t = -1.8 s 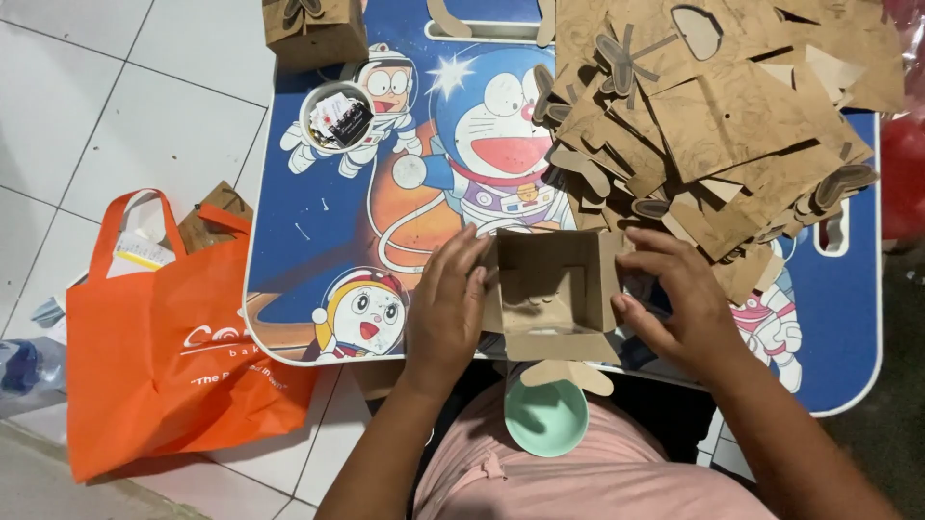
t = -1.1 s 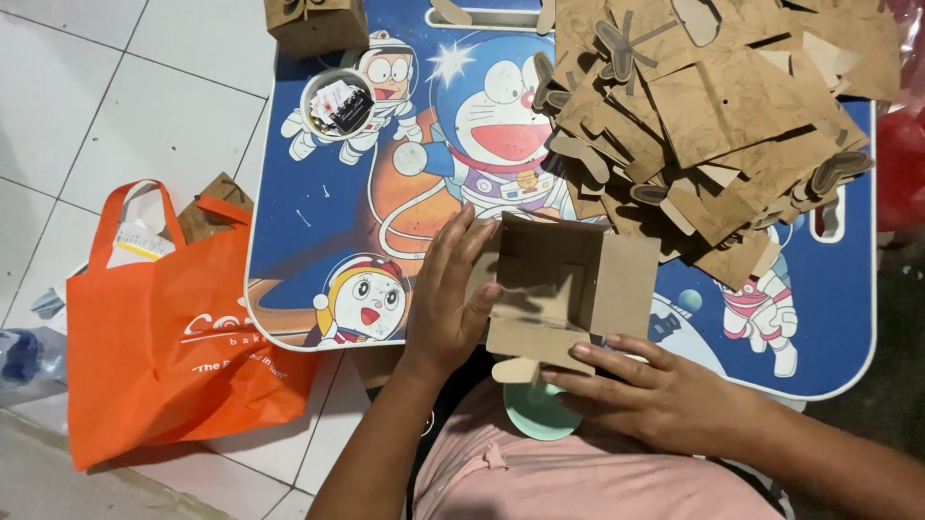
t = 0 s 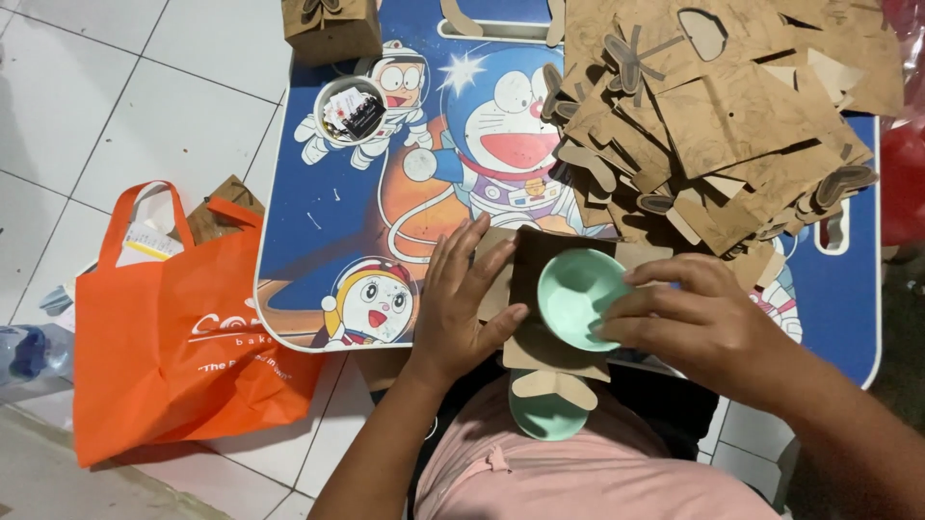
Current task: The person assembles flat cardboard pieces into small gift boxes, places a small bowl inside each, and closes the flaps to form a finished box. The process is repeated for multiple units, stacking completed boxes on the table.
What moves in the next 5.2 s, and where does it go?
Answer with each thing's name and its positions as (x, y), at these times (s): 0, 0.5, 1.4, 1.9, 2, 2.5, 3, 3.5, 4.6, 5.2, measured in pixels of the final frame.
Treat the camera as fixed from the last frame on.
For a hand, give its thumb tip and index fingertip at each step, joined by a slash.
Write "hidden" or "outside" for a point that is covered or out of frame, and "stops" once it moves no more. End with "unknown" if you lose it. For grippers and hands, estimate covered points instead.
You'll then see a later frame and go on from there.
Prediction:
brown cardboard gift box with bow tabs: (556, 300) (557, 298) (562, 287) (568, 287) (569, 287) (573, 284) (570, 286) (569, 284) (570, 285) (563, 292)
small mint green bowl: (585, 299) (559, 276) (563, 277) (563, 277) (563, 277) (563, 277) (563, 277) hidden hidden hidden
left hand: (523, 307)/(514, 244) (528, 304)/(517, 244) (478, 295)/(454, 231) (466, 304)/(447, 250) (477, 317)/(470, 261) (488, 325)/(501, 278) (495, 306)/(517, 281) (514, 325)/(552, 293) (525, 299)/(521, 250) (557, 310)/(544, 305)
right hand: (619, 341)/(604, 331) (588, 326)/(564, 306) (679, 279)/(648, 251) (666, 306)/(652, 279) (649, 307)/(636, 282) (674, 297)/(661, 261) (659, 286)/(657, 254) (614, 292)/(598, 277) (599, 321)/(606, 269) (624, 303)/(635, 275)

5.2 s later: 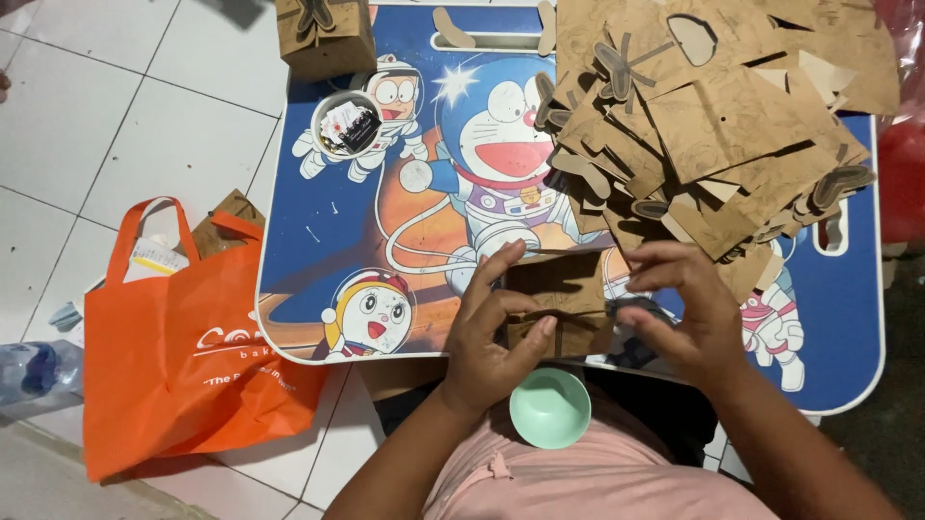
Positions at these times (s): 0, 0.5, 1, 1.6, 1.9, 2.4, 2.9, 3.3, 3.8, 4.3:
brown cardboard gift box with bow tabs: (558, 302) (561, 298) (568, 295) (565, 294) (562, 293) (566, 293) (563, 300) (561, 299) (569, 296) (577, 298)
left hand: (552, 320)/(540, 316) (569, 311)/(554, 307) (547, 301)/(539, 305) (539, 289)/(531, 297) (540, 285)/(528, 288) (540, 282)/(531, 237) (509, 313)/(484, 261) (518, 314)/(505, 294) (530, 306)/(512, 279) (542, 308)/(518, 286)
right hand: (620, 312)/(631, 283) (585, 261)/(573, 256) (609, 296)/(597, 290) (610, 295)/(594, 293) (605, 306)/(594, 292) (584, 312)/(574, 308) (629, 311)/(625, 298) (595, 295)/(596, 257) (589, 320)/(576, 313) (592, 318)/(583, 314)

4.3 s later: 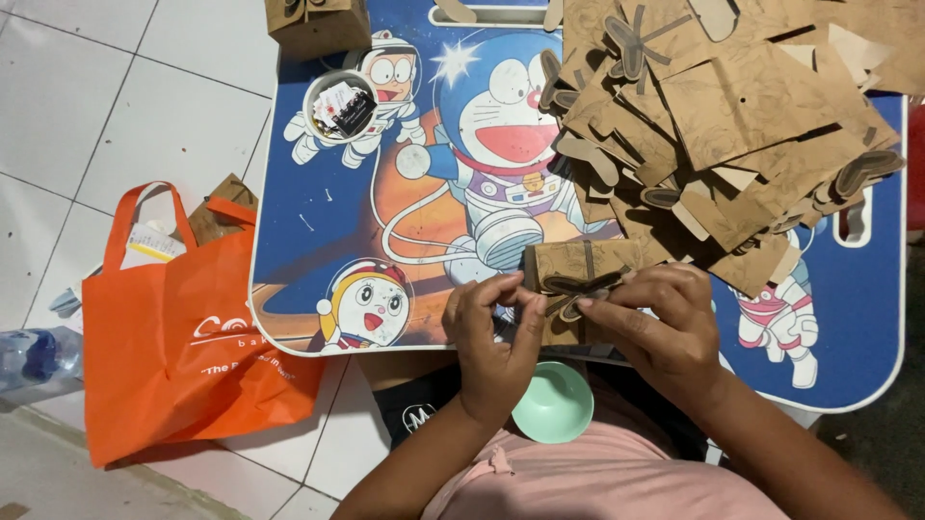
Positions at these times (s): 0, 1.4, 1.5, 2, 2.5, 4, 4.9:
brown cardboard gift box with bow tabs: (580, 290) (591, 284) (590, 285) (585, 283) (580, 278) (561, 275) (564, 264)
left hand: (543, 300)/(518, 278) (594, 263)/(590, 261) (595, 265)/(592, 261) (561, 272)/(550, 217) (588, 308)/(578, 240) (573, 313)/(547, 315) (562, 278)/(548, 294)
right hand: (595, 311)/(586, 307) (620, 302)/(609, 295) (619, 301)/(604, 294) (606, 334)/(623, 250) (573, 334)/(596, 253) (613, 296)/(615, 277) (603, 273)/(609, 277)

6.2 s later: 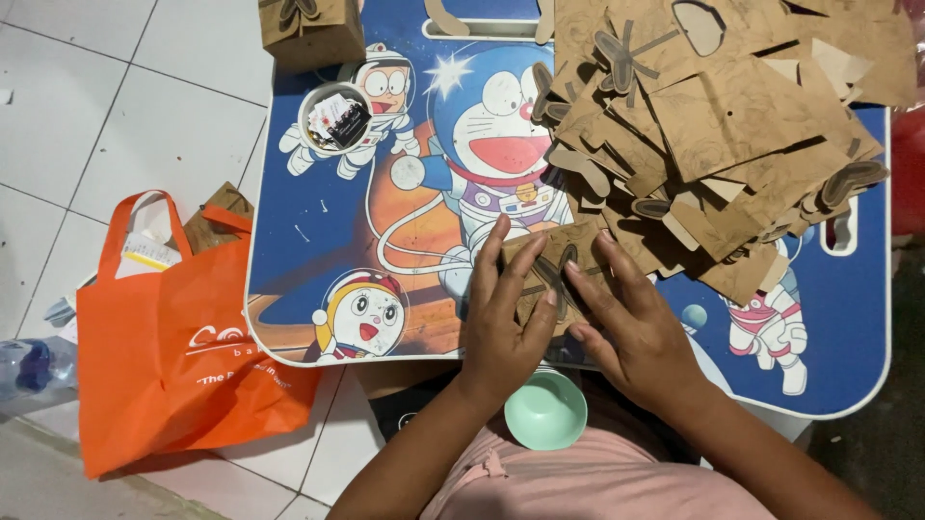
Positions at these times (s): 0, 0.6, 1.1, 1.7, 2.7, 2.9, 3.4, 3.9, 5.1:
brown cardboard gift box with bow tabs: (555, 279) (558, 280) (544, 283) (496, 269) (319, 92) (315, 89) stops
brown Thank You cardboard box blank: (724, 108) (724, 108) (724, 108) (724, 108) (724, 108) (724, 108) (724, 108) (724, 108) (795, 103)
left hand: (546, 292)/(543, 238) (550, 290)/(539, 225) (531, 290)/(488, 222) (552, 331)/(462, 271) (379, 135)/(258, 70) (375, 130)/(259, 67) (388, 142)/(266, 80) (469, 267)/(462, 234) (485, 269)/(453, 210)
right hand: (575, 322)/(567, 265) (591, 328)/(581, 262) (568, 352)/(571, 286) (560, 335)/(565, 260) (555, 339)/(556, 269) (555, 339)/(554, 269) (556, 339)/(555, 269) (602, 420)/(578, 404) outside/(890, 220)

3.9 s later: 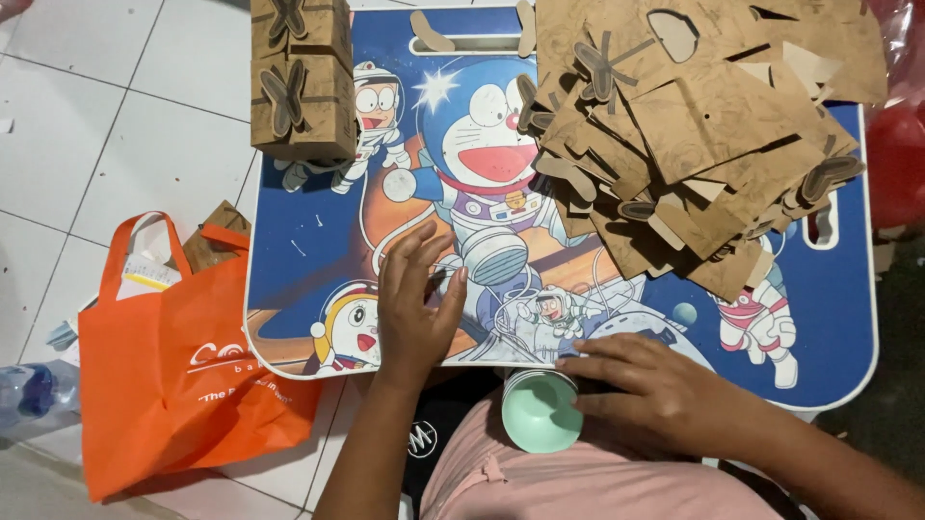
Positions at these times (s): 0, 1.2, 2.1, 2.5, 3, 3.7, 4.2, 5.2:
brown Thank You cardboard box blank: (701, 113) (768, 100) (569, 213) (568, 223) (576, 238) (523, 247) (584, 263) (540, 269)
left hand: (460, 271)/(452, 239) (475, 271)/(441, 215) (517, 256)/(444, 187) (543, 278)/(468, 189) (513, 300)/(470, 195) (448, 248)/(458, 205) (543, 396)/(476, 252) (560, 343)/(459, 274)
right hand: (597, 416)/(572, 401) (913, 199)/(866, 210) (673, 206)/(649, 121) (662, 232)/(644, 133) (636, 261)/(639, 176) (566, 331)/(557, 238) (628, 321)/(628, 174) (580, 309)/(610, 235)

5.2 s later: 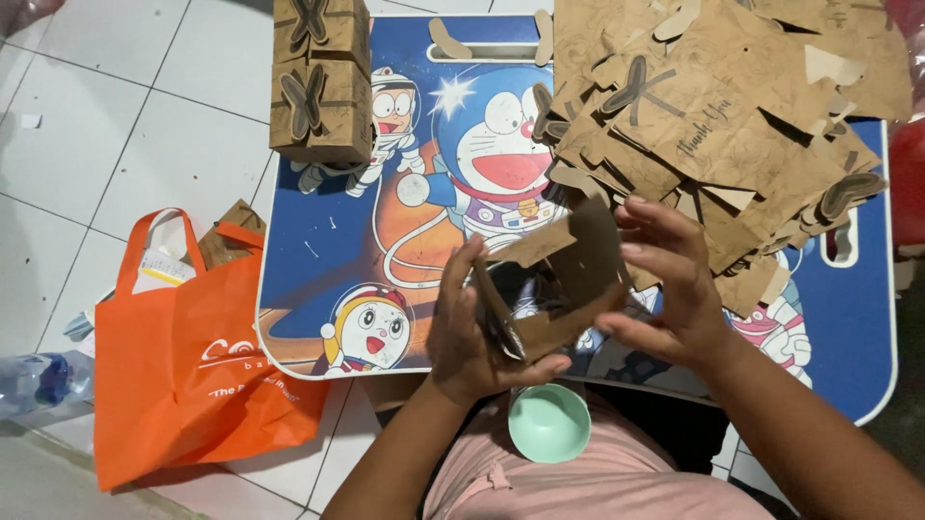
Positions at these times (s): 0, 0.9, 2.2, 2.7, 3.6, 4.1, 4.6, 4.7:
brown Thank You cardboard box blank: (552, 285) (559, 259) (582, 285) (603, 273) (571, 282) (564, 278) stops
left hand: (570, 357)/(472, 286) (478, 267)/(481, 222) (547, 396)/(556, 317) (538, 322)/(576, 319) (562, 356)/(494, 263) (568, 343)/(530, 282) (565, 340)/(522, 272) (562, 335)/(527, 268)
right hand: (591, 324)/(624, 252) (606, 284)/(618, 208) (642, 296)/(615, 286) (650, 291)/(663, 265) (657, 332)/(642, 260) (620, 298)/(634, 264) (625, 289)/(599, 278) (622, 290)/(600, 280)

